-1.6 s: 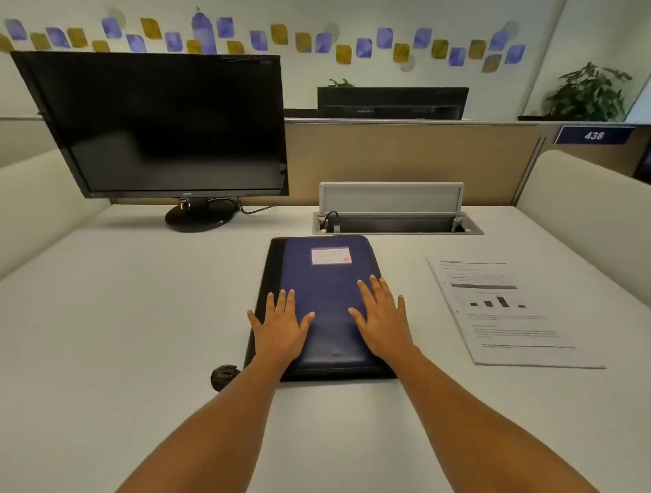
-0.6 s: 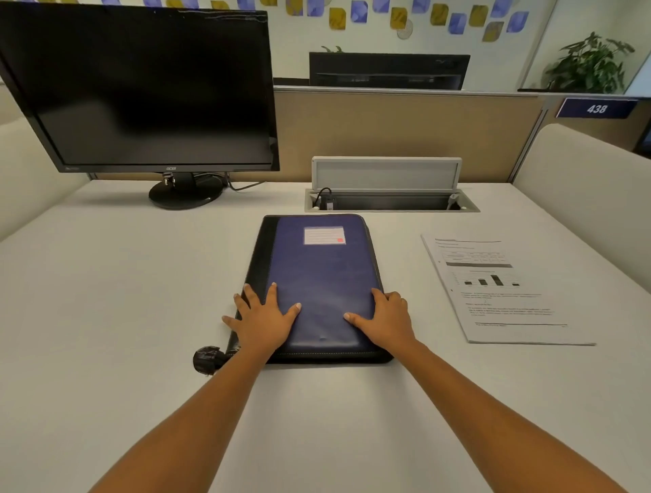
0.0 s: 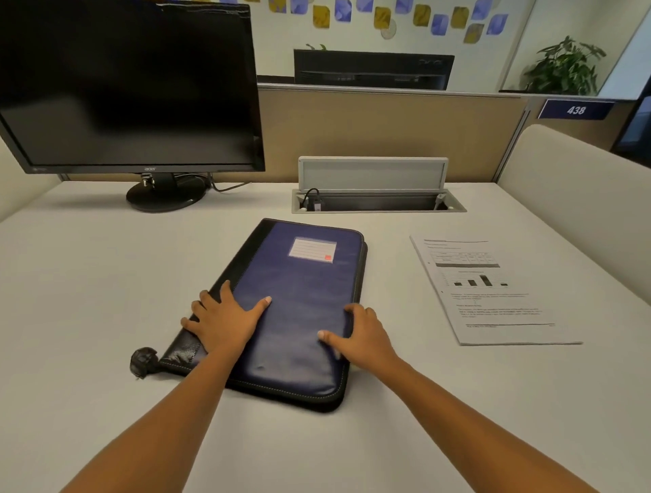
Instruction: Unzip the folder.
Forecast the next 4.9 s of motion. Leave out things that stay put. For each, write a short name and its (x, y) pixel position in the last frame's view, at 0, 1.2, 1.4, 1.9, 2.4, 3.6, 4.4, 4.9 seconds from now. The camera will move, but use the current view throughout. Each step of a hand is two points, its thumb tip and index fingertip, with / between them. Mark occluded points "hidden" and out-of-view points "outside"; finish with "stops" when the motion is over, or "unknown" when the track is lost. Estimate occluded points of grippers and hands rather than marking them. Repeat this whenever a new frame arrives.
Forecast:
blue zippered folder: (287, 305) (264, 333) (238, 339) (227, 347) (228, 347) (228, 347) (228, 343) (226, 342)
left hand: (268, 295)/(223, 283) (271, 293)/(246, 271) (283, 293)/(260, 271) (292, 299)/(269, 273) (292, 299)/(270, 273) (315, 295)/(274, 271) (318, 287)/(287, 258) (318, 288)/(287, 259)
right hand: (317, 331)/(343, 305) (352, 312)/(385, 291) (335, 320)/(362, 308) (351, 285)/(349, 286) (335, 265)/(333, 264) (339, 263)/(337, 264) (341, 275)/(338, 274) (347, 295)/(345, 293)

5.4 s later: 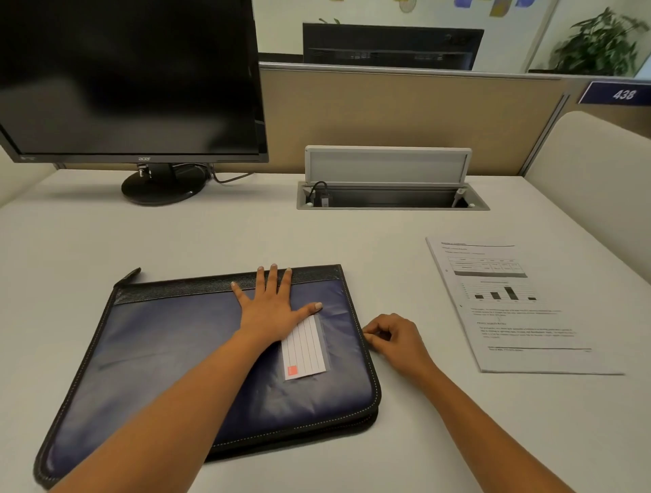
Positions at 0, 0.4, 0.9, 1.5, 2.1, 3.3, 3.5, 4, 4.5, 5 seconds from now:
blue zippered folder: (216, 361) (224, 357) (235, 351) (235, 339) (233, 327) stops
left hand: (319, 301)/(287, 265) (307, 324)/(294, 286) (324, 398)/(310, 316) (330, 364)/(307, 310) (333, 344)/(306, 302) (334, 343)/(303, 302) (335, 343)/(302, 303) (335, 341)/(303, 303) (335, 343)/(304, 301) (315, 360)/(295, 308)
right hand: (363, 335)/(360, 334) (362, 312)/(359, 312) (368, 295)/(365, 294) (387, 316)/(382, 315) (378, 329)/(377, 326) (382, 329)/(382, 332) (379, 332)/(380, 333) (370, 336)/(370, 334) (345, 350)/(348, 349) (343, 342)/(352, 356)

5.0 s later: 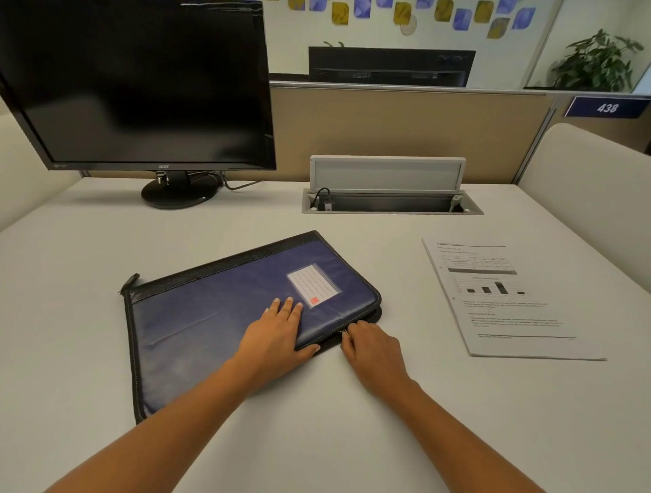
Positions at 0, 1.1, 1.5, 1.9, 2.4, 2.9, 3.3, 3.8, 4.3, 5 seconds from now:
blue zippered folder: (246, 315) (253, 310) (267, 310) (277, 305) (278, 304) (280, 295) (282, 282) (286, 272) (289, 271) (311, 266)
left hand: (318, 343)/(300, 298) (320, 334)/(300, 300) (304, 378)/(310, 314) (282, 419)/(316, 326) (291, 412)/(316, 326) (312, 388)/(320, 313) (334, 354)/(325, 301) (355, 323)/(334, 287) (341, 335)/(334, 292) (313, 332)/(301, 297)
right hand: (343, 328)/(351, 340) (325, 337)/(327, 343) (353, 317)/(351, 323) (370, 300)/(367, 304) (371, 302)/(366, 298) (359, 317)/(353, 315) (356, 335)/(351, 335) (358, 339)/(353, 337) (362, 333)/(359, 330) (407, 306)/(404, 306)

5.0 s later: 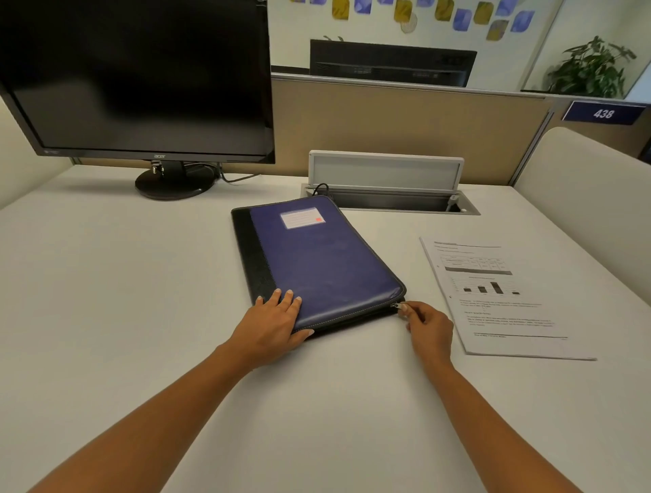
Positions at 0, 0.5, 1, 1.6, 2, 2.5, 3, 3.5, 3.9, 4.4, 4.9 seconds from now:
blue zippered folder: (310, 261) (311, 261) (313, 262) (312, 261) (311, 260) (300, 260) stops
left hand: (311, 328)/(299, 293) (313, 325)/(301, 292) (312, 326)/(302, 292) (298, 322)/(289, 342) (307, 329)/(310, 350) (283, 331)/(281, 347) (274, 332)/(268, 346) (267, 329)/(262, 349) (276, 327)/(271, 339) (286, 327)/(285, 338) (236, 331)/(231, 346)
right hand: (405, 303)/(402, 304) (372, 320)/(366, 319) (326, 337)/(322, 335) (312, 339)/(312, 338) (308, 348)/(303, 340) (344, 317)/(347, 293) (341, 318)/(350, 297) (338, 321)/(350, 296) (335, 322)/(359, 287) stops

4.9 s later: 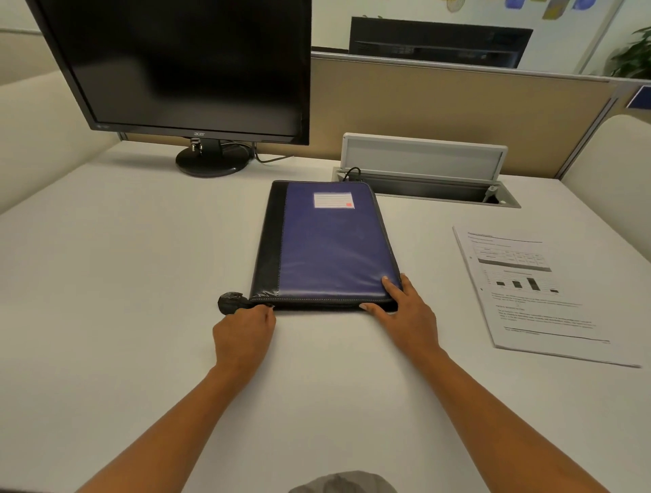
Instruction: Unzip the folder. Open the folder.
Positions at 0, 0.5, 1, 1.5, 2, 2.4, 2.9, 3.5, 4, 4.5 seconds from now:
blue zippered folder: (325, 242) (325, 241) (325, 242) (326, 242) (326, 239) (312, 243) (258, 245) (287, 258) (307, 265) (307, 274)
left hand: (265, 303)/(260, 318) (228, 310)/(222, 332) (223, 308)/(220, 326) (297, 308)/(267, 267) (288, 284)/(261, 261) (253, 271)/(252, 262) (191, 255)/(188, 257) (169, 280)/(102, 273) (245, 285)/(231, 259) (261, 303)/(245, 277)
right hand: (364, 303)/(385, 275) (364, 302)/(384, 275) (365, 302)/(386, 272) (375, 288)/(387, 270) (406, 245)/(396, 233) (361, 287)/(361, 265) (370, 294)/(366, 277) (411, 316)/(404, 299) (432, 308)/(434, 304) (442, 314)/(445, 304)

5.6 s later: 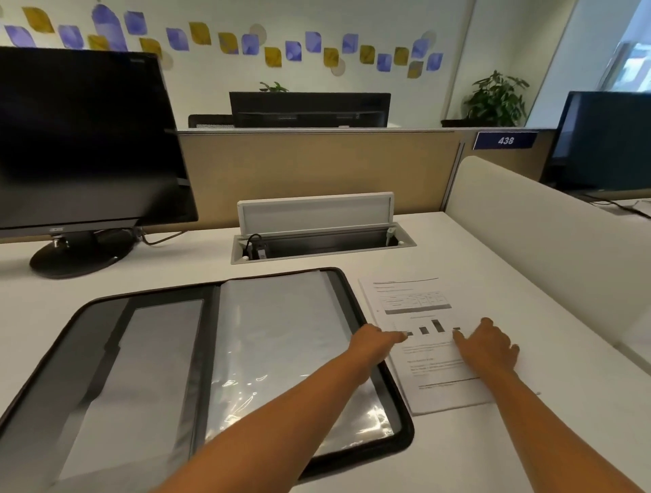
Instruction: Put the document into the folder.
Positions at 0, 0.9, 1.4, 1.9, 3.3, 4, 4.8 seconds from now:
blue zippered folder: (209, 371) (209, 371) (209, 371) (209, 371) (198, 444) (200, 423) (201, 415)
printed paper document: (437, 337) (427, 291) (296, 235) (273, 277) (306, 243) (307, 212) (313, 209)
left hand: (406, 333)/(393, 334) (382, 317)/(368, 322) (268, 261)/(267, 251) (230, 307)/(231, 297) (248, 414)/(197, 420) (282, 352)/(269, 314) (285, 324)/(279, 321)
right hand: (457, 330)/(485, 327) (467, 258)/(466, 260) (380, 226)/(378, 225) (311, 299)/(315, 285) (338, 281)/(341, 276) (329, 256)/(332, 250) (323, 257)/(329, 249)

